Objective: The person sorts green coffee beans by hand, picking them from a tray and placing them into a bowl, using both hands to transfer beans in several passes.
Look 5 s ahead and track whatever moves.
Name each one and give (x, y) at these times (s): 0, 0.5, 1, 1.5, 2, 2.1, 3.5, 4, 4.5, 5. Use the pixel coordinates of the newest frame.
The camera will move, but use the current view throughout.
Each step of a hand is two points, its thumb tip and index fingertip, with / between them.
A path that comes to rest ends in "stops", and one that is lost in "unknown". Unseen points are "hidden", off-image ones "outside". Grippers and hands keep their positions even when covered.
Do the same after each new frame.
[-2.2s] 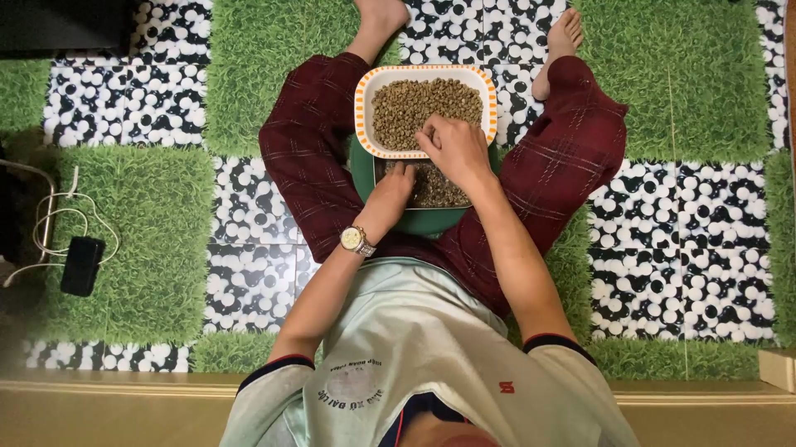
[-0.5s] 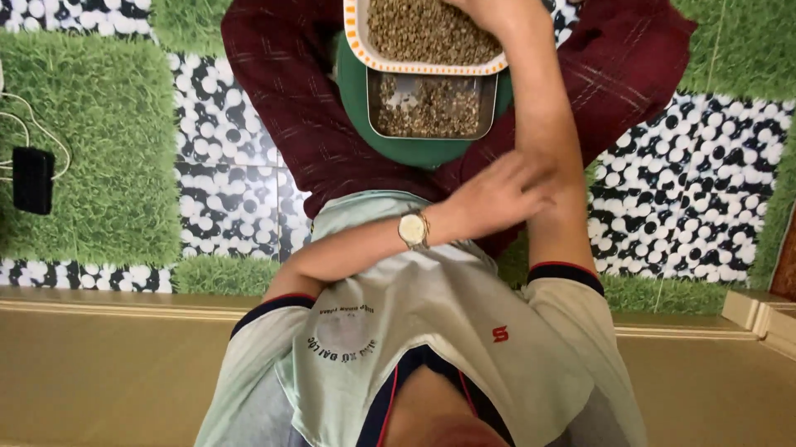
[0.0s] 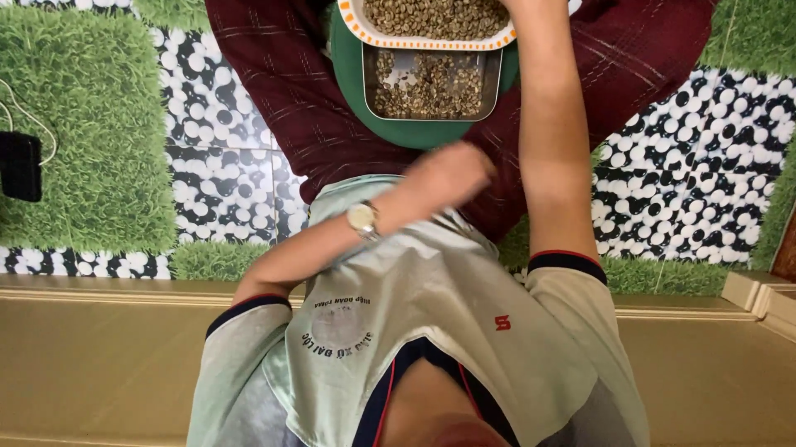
left hand: (485, 175)/(484, 168) (399, 82)/(392, 72) (403, 74)/(402, 68) (411, 73)/(402, 67) (401, 96)/(407, 85) (398, 113)/(414, 87) (429, 129)/(427, 124) (441, 141)/(436, 133) (433, 138)/(425, 123) (416, 117)/(423, 112)

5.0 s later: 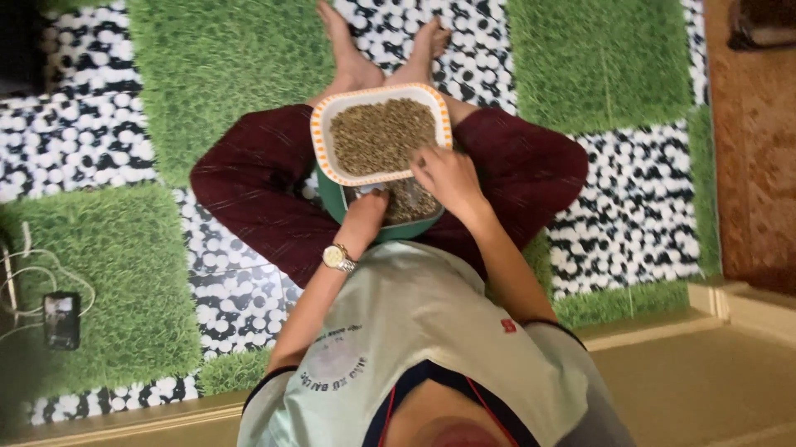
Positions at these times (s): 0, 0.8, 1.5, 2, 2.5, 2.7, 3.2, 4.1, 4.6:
white bowl with orange-striped rim: (381, 134) (381, 134) (381, 134) (381, 134) (381, 134) (381, 134) (381, 134) (381, 134) (381, 116)
rectangular metal tray: (394, 202) (394, 202) (394, 202) (394, 202) (394, 202) (394, 202) (394, 202) (394, 202) (388, 181)
left hand: (376, 205)/(381, 200) (376, 202)/(387, 192) (376, 206)/(386, 190) (384, 203)/(390, 194) (377, 138)/(384, 132) (368, 126)/(373, 114) (255, 205)/(248, 212) (306, 185)/(309, 176) (332, 187)/(317, 170)
right hand: (417, 164)/(421, 162) (424, 188)/(420, 180) (413, 194)/(414, 196) (426, 195)/(422, 193) (418, 150)/(421, 147) (417, 133)/(421, 126) (543, 180)/(556, 191) (468, 157)/(469, 148) (442, 161)/(450, 147)

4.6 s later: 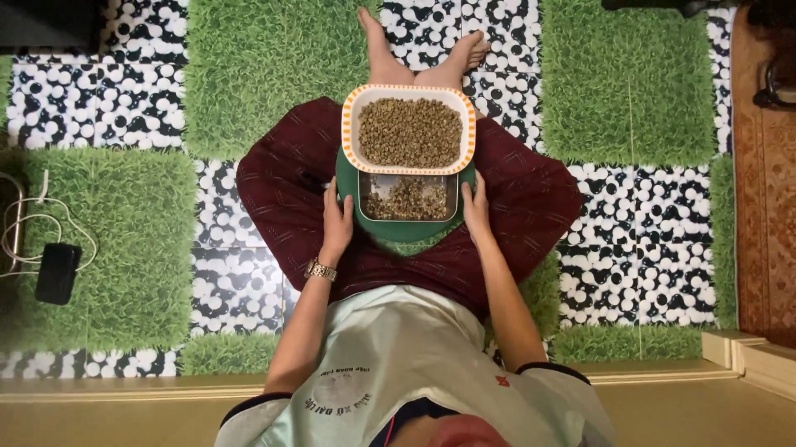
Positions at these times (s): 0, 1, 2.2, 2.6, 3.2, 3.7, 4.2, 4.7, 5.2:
left hand: (349, 196)/(336, 176) (345, 210)/(333, 191) (375, 226)/(379, 219) (365, 224)/(373, 213) (369, 220)/(386, 204) (383, 215)/(386, 211) (392, 208)/(386, 212) (395, 189)/(386, 186) (398, 218)/(393, 208)
right hand: (465, 182)/(475, 169) (463, 200)/(472, 183) (435, 222)/(436, 219) (424, 220)/(431, 217) (416, 219)/(418, 216) (416, 216)/(419, 214) (422, 204)/(422, 202) (421, 203)/(423, 195) (408, 214)/(410, 207)

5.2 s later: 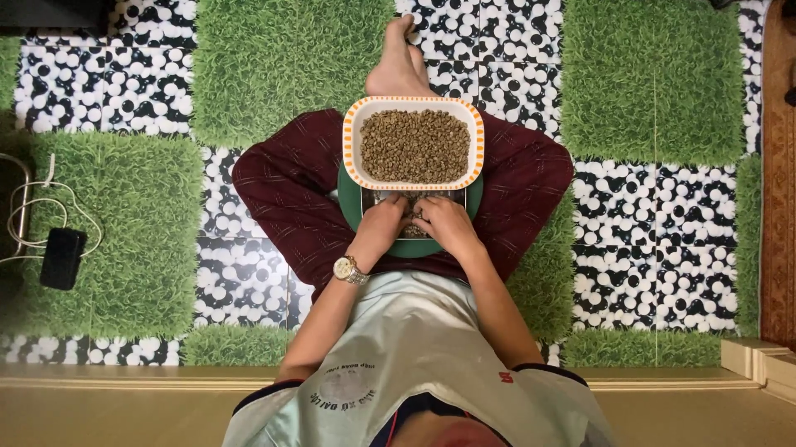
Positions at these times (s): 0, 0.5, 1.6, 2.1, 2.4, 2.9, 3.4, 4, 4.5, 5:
right hand: (418, 220)/(419, 213) (418, 216)/(419, 213) (416, 210)/(418, 211) (414, 213)/(418, 211) (413, 214)/(419, 211) (417, 213)/(419, 212) (420, 213)/(421, 212) (436, 179)/(438, 186) (419, 216)/(420, 205) (415, 212)/(420, 205)

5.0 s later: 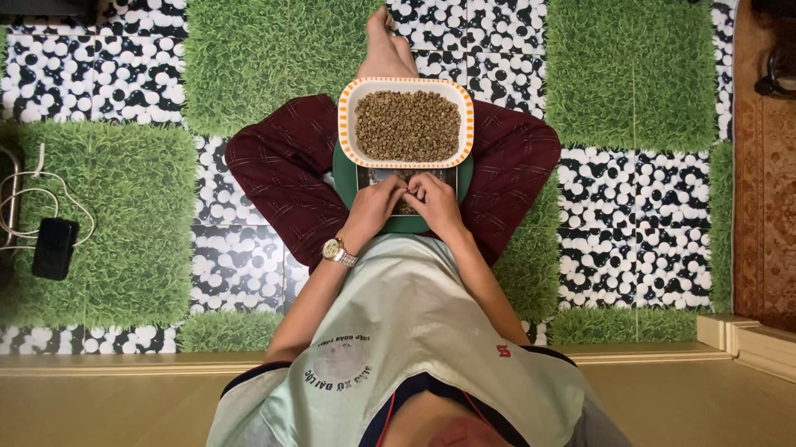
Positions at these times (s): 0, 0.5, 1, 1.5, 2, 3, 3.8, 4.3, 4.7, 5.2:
left hand: (403, 189)/(402, 190) (400, 153)/(400, 151) (395, 198)/(389, 191) (394, 196)/(392, 180) (397, 194)/(396, 187) (394, 197)/(394, 189) (394, 195)/(395, 191) stops
right hand: (407, 194)/(412, 187) (419, 159)/(420, 158) (419, 200)/(418, 185) (405, 199)/(408, 191) (407, 196)/(406, 180) (408, 195)/(406, 188) stops

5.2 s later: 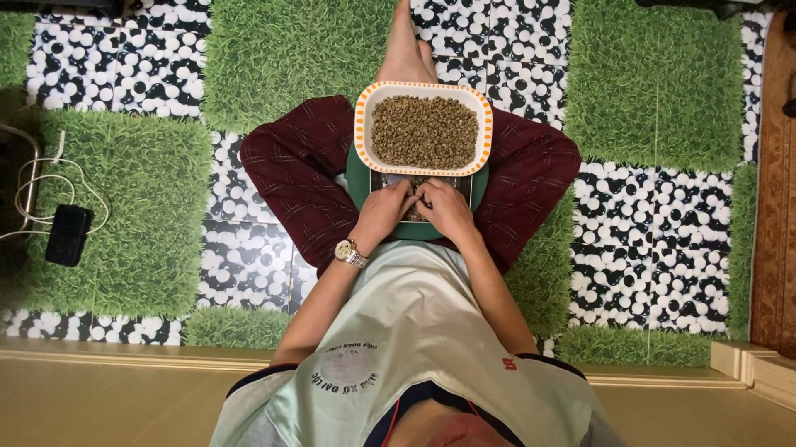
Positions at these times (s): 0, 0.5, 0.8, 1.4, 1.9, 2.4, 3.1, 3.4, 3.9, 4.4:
left hand: (413, 200)/(407, 198) (414, 194)/(403, 201) (413, 192)/(403, 195) (395, 147)/(393, 136) (377, 139)/(382, 121) (382, 125)/(386, 115) (395, 139)/(395, 132) (393, 135)/(396, 130) (394, 143)/(390, 140) (388, 179)/(385, 176)
right hand: (417, 199)/(422, 197) (419, 200)/(426, 203) (419, 194)/(427, 200) (445, 150)/(451, 149) (449, 165)/(450, 161) (433, 202)/(435, 196) (430, 203)/(433, 202) (430, 203)/(432, 201) (449, 157)/(449, 147) (450, 163)/(450, 164)

